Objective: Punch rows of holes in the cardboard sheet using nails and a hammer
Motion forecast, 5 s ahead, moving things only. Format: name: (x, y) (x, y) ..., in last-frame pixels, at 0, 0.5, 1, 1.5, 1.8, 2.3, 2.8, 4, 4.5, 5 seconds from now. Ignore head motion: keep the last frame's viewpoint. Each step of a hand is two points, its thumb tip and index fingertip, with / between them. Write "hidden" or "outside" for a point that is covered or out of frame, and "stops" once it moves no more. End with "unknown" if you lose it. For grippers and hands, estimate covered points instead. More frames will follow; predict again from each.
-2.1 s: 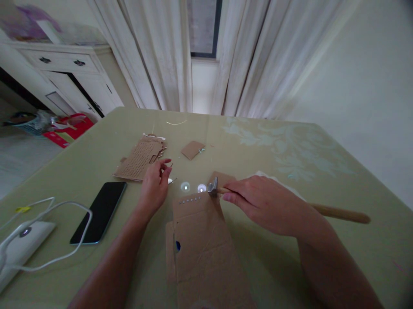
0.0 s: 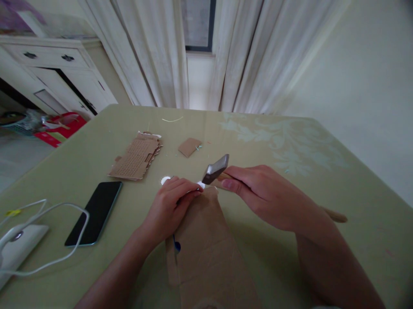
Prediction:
wooden-handled hammer: (268, 191) (265, 192) (264, 195) (267, 196) (265, 198) (266, 193) (271, 191) (251, 237) (247, 244) (244, 241)
large cardboard sheet: (206, 249) (207, 249) (208, 249) (207, 249) (207, 250) (207, 250) (206, 255) (195, 262) (190, 264) (182, 257)
small metal nail: (201, 190) (201, 189) (201, 190) (195, 197) (190, 202) (183, 210) stops
left hand: (196, 190)/(201, 194) (198, 192)/(204, 194) (200, 191)/(204, 195) (201, 195)/(203, 196) (208, 205)/(203, 192) (205, 201)/(200, 188) (209, 215)/(207, 197) (193, 205)/(198, 198) (190, 209)/(194, 200) (192, 205)/(194, 205)
right hand: (222, 179)/(221, 188) (219, 181)/(218, 190) (217, 185)/(220, 194) (217, 189)/(220, 197) (213, 193)/(219, 201) (218, 185)/(219, 192) (233, 173)/(226, 179) (243, 188)/(232, 191) (237, 193)/(227, 196) (234, 192)/(224, 198)

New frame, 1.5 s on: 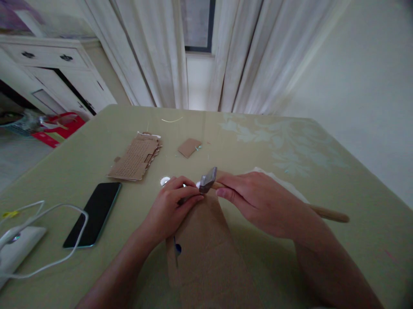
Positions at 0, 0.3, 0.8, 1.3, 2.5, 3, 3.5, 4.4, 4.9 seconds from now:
wooden-handled hammer: (268, 197) (266, 199) (266, 194) (272, 192) (251, 238) (248, 245) (244, 243) (241, 245) (236, 244)
large cardboard sheet: (207, 251) (207, 251) (207, 251) (205, 256) (195, 264) (190, 265) (182, 258) (187, 258) (187, 258)
small metal nail: (195, 199) (191, 203) (183, 211) stops
small metal nail: (169, 180) (169, 180) (169, 180) (169, 180) (169, 180) (169, 180) (169, 180) (169, 179) (164, 172)
left hand: (201, 196)/(203, 197) (208, 206)/(203, 193) (205, 202)/(199, 189) (209, 216)/(207, 197) (193, 206)/(197, 199) (190, 210)/(194, 201) (192, 206)/(194, 206) (165, 175)/(163, 176) (163, 176)/(165, 176)
right hand: (217, 189)/(220, 198) (213, 194)/(220, 202) (219, 186)/(219, 193) (233, 174)/(226, 180) (243, 189)/(232, 192) (238, 194)/(227, 196) (234, 193)/(224, 198) (231, 196)/(222, 201) (220, 206)/(219, 205)

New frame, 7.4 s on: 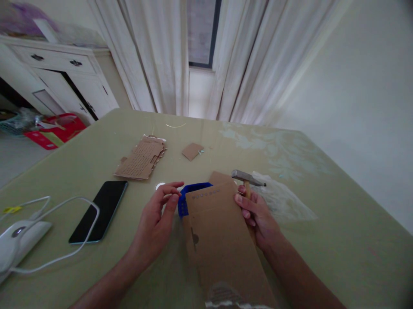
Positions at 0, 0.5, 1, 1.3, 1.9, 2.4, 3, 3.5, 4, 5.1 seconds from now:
wooden-handled hammer: (252, 219) (233, 219) (231, 212) (231, 212) (230, 220) (228, 228) (230, 229) (230, 228) (229, 229) (249, 202)
large cardboard sheet: (223, 245) (200, 235) (200, 236) (200, 235) (197, 237) (193, 240) stops
small metal nail: (176, 194) (179, 186) (177, 185) (178, 185) (178, 184) (197, 180) (207, 183) (208, 184) (207, 185) (207, 188)
blue plastic container: (195, 197) (199, 200) (203, 203) stops
left hand: (177, 196)/(181, 197) (180, 186)/(182, 189) (182, 185)/(180, 191) (181, 185)/(180, 189) (180, 184)/(179, 186) (197, 183)/(196, 185) (207, 184)/(207, 190) (205, 184)/(207, 190) (204, 185)/(207, 191) (203, 188)/(206, 192)
right hand: (235, 194)/(242, 194) (215, 191)/(227, 191) (214, 192)/(223, 192) (213, 191)/(222, 190) (212, 192)/(220, 192) (210, 194)/(219, 192) (210, 196)/(219, 194) (210, 196)/(219, 195) (210, 196)/(219, 195) (234, 175)/(230, 182)

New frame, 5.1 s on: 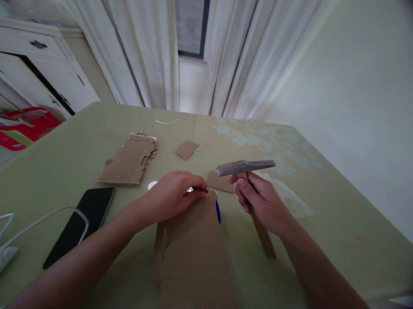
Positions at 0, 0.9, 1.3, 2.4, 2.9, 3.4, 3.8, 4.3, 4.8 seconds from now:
wooden-handled hammer: (253, 206) (261, 190) (258, 192) (265, 202) (250, 190) (240, 184) (232, 187) (232, 186) (233, 183)
large cardboard sheet: (194, 251) (193, 249) (194, 249) (195, 253) (195, 255) (196, 255) (195, 255) (193, 253) (207, 246)
small metal nail: (206, 191) (205, 193) (205, 193) (203, 196) (204, 194) (189, 160) (175, 192) (162, 187) (168, 184)
left hand: (202, 191)/(205, 195) (203, 193)/(204, 197) (203, 193)/(205, 198) (203, 196)/(207, 199) (203, 196)/(205, 200) (187, 178)/(187, 180) (172, 199)/(168, 206) (175, 199)/(171, 202) (185, 194)/(180, 196)
right hand: (236, 178)/(231, 184) (232, 181)/(222, 179) (228, 182)/(219, 180) (225, 193)/(218, 193) (226, 182)/(218, 182) (218, 180)/(221, 178) (212, 190)/(219, 188) (212, 186)/(215, 186) (213, 192)/(222, 184)

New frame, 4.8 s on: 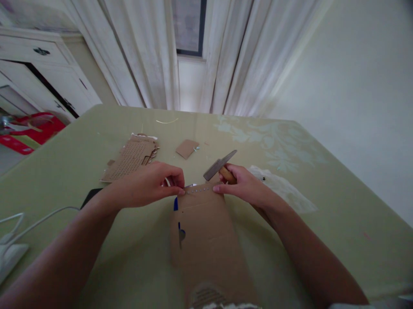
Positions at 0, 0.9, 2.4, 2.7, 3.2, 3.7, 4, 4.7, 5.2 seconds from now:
wooden-handled hammer: (234, 180) (231, 183) (267, 191) (272, 193) (279, 206) (271, 200) (266, 199) (251, 194) (243, 200)
small metal nail: (168, 182) (207, 185) (209, 186) (209, 187) (210, 190) hidden hidden hidden hidden
left hand: (186, 192)/(180, 194) (209, 187)/(208, 190) (209, 190)/(210, 193) (208, 190)/(211, 193) (208, 191)/(210, 194) (216, 203)/(211, 193) (217, 203)/(211, 196) (205, 215)/(205, 200) (204, 213)/(209, 202)
right hand: (213, 189)/(222, 181) (211, 189)/(216, 184) (229, 178)/(223, 176) (229, 181)/(223, 174) (226, 184)/(221, 181) (222, 187)/(217, 185) (220, 188)/(214, 187) (213, 186)/(208, 185) (204, 193)/(201, 191)

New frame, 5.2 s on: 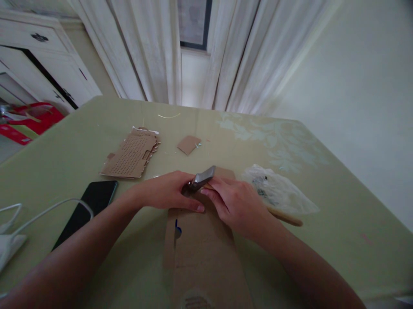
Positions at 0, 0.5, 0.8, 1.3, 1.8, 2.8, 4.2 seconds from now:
wooden-handled hammer: (245, 199) (275, 192) (274, 187) (267, 194) (262, 200) hidden hidden
large cardboard sheet: (205, 245) (204, 243) (204, 241) (207, 235) (225, 235) (222, 209) (225, 227)
left hand: (205, 211)/(210, 199) (206, 208)/(203, 194) (208, 199)/(202, 191) (209, 187)/(202, 189) (207, 188)/(201, 190) (193, 166)/(204, 166) (202, 190)/(213, 180)
right hand: (205, 190)/(202, 188) (232, 170)/(226, 170) (234, 171)/(236, 172) (229, 177)/(230, 175) (229, 181)/(227, 180) (229, 176)/(221, 172) (225, 186)/(216, 190)

